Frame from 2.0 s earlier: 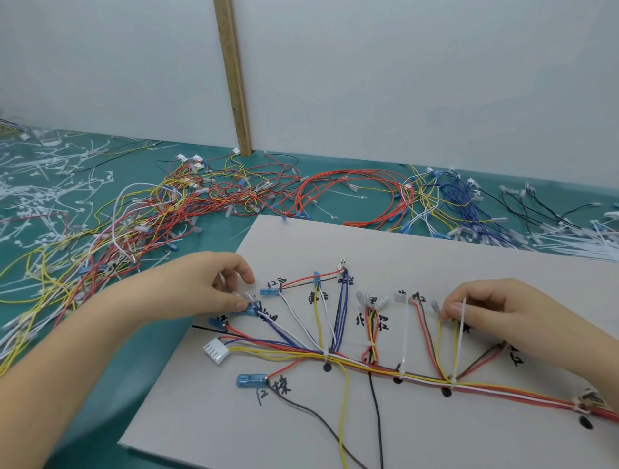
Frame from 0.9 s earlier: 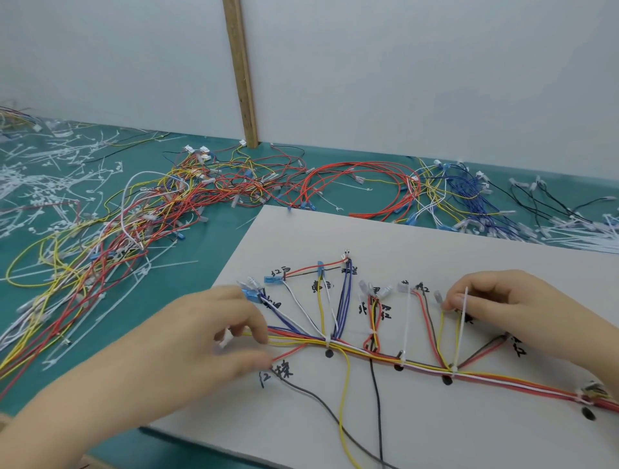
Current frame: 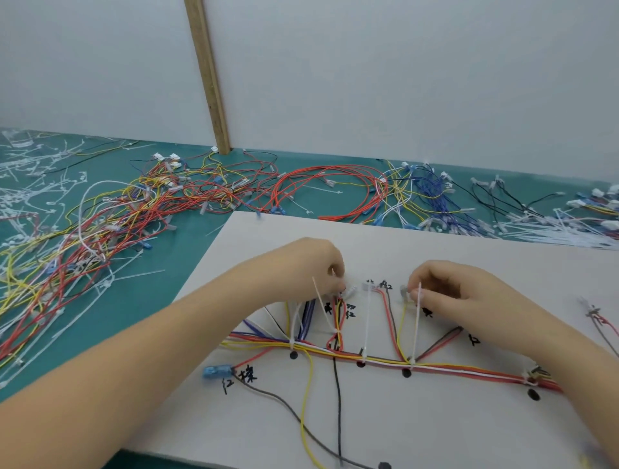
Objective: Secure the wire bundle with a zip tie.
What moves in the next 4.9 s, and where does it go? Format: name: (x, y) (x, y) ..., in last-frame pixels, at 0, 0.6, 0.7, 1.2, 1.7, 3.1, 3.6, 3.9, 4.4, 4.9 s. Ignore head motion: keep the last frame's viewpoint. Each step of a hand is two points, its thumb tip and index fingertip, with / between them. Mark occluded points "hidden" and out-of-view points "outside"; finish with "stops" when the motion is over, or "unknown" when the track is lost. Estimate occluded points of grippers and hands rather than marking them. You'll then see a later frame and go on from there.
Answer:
multicolored wire harness with zip ties: (363, 358) (362, 359) (362, 358) (361, 358) (363, 358) (369, 366) (365, 365) (372, 375) (373, 368) (375, 368)
left hand: (347, 275)/(346, 268) (344, 283)/(367, 272) (363, 270)/(381, 259) (374, 271)/(380, 276) (411, 311)/(406, 324) (295, 288)/(315, 282) (336, 349)/(334, 337) outside (422, 452)/(417, 445) (407, 437)/(415, 442)
right hand: (407, 292)/(406, 298) (401, 301)/(388, 297) (403, 297)/(398, 299) (428, 292)/(408, 304) (466, 318)/(460, 319) (503, 319)/(490, 270) (397, 360)/(383, 353) (497, 366)/(485, 371) outside/(547, 468) outside

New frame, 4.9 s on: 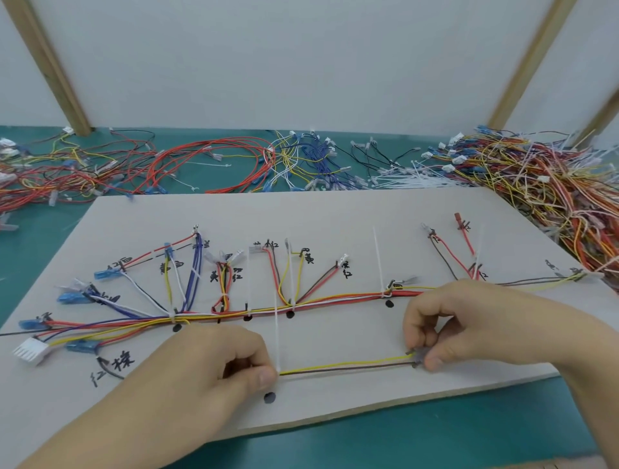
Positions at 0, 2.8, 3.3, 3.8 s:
multicolored wire harness with zip ties: (249, 312) (234, 317) (236, 317) (251, 305)
right hand: (419, 366)/(410, 352) (546, 272)/(536, 267) (561, 281)/(561, 279) (415, 219)/(408, 230)

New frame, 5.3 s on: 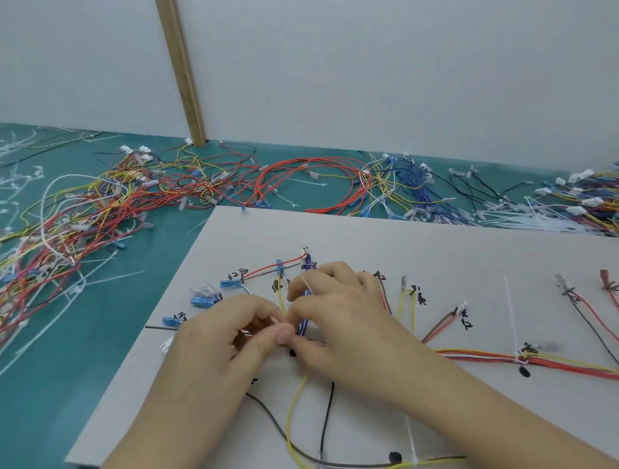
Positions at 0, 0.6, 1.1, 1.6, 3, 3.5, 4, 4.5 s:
multicolored wire harness with zip ties: (363, 346) (364, 349) (361, 353) (366, 351) (368, 352) (375, 355) (373, 351) (371, 351)
left hand: (302, 337)/(298, 321) (290, 355)/(295, 347) (287, 363)/(301, 358) (296, 354)/(305, 345) (354, 284)/(342, 316) (365, 323)/(384, 335) (380, 328)/(381, 348) (378, 369)/(378, 377)
right hand: (277, 332)/(279, 332) (281, 342)/(281, 342) (299, 363)/(301, 349) (290, 353)/(271, 324) (326, 303)/(331, 311) (383, 328)/(379, 334) (379, 331)/(355, 332) (377, 363)/(369, 363)

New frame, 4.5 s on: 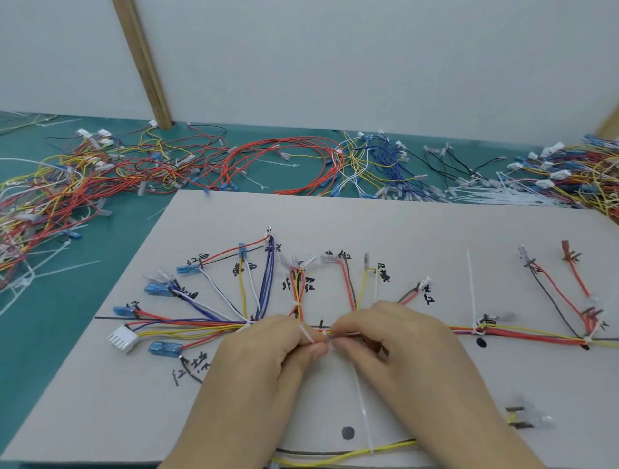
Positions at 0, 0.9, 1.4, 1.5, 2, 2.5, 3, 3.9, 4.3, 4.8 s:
multicolored wire harness with zip ties: (322, 330) (328, 331) (331, 329) (332, 328) (328, 328) (333, 334) (325, 331) (344, 331) (347, 334) (338, 334)
left hand: (329, 347)/(333, 355) (325, 316)/(347, 283) (385, 293)/(397, 262) (393, 306)/(401, 317) (386, 354)/(390, 366) (393, 358)/(411, 329) (467, 286)/(457, 272) (536, 341)/(530, 367) (533, 337)/(528, 368) outside
right hand: (333, 342)/(327, 342) (386, 304)/(381, 307) (370, 326)/(363, 332) (370, 331)/(372, 345) (380, 369)/(394, 360) (384, 345)/(373, 338) (467, 319)/(462, 325) (497, 339)/(477, 346) (501, 336)/(475, 336) (597, 325)/(598, 317)

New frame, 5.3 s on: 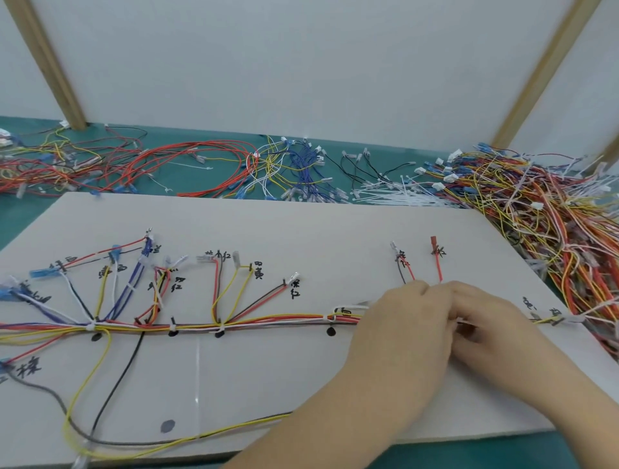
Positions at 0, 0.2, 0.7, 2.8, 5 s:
left hand: (446, 301)/(445, 291) (444, 334)/(457, 325) (444, 339)/(446, 349) (120, 459)/(162, 411) unknown
right hand: (440, 335)/(424, 333) (448, 337)/(428, 332) (448, 331)/(426, 332) (144, 434)/(153, 439) unknown

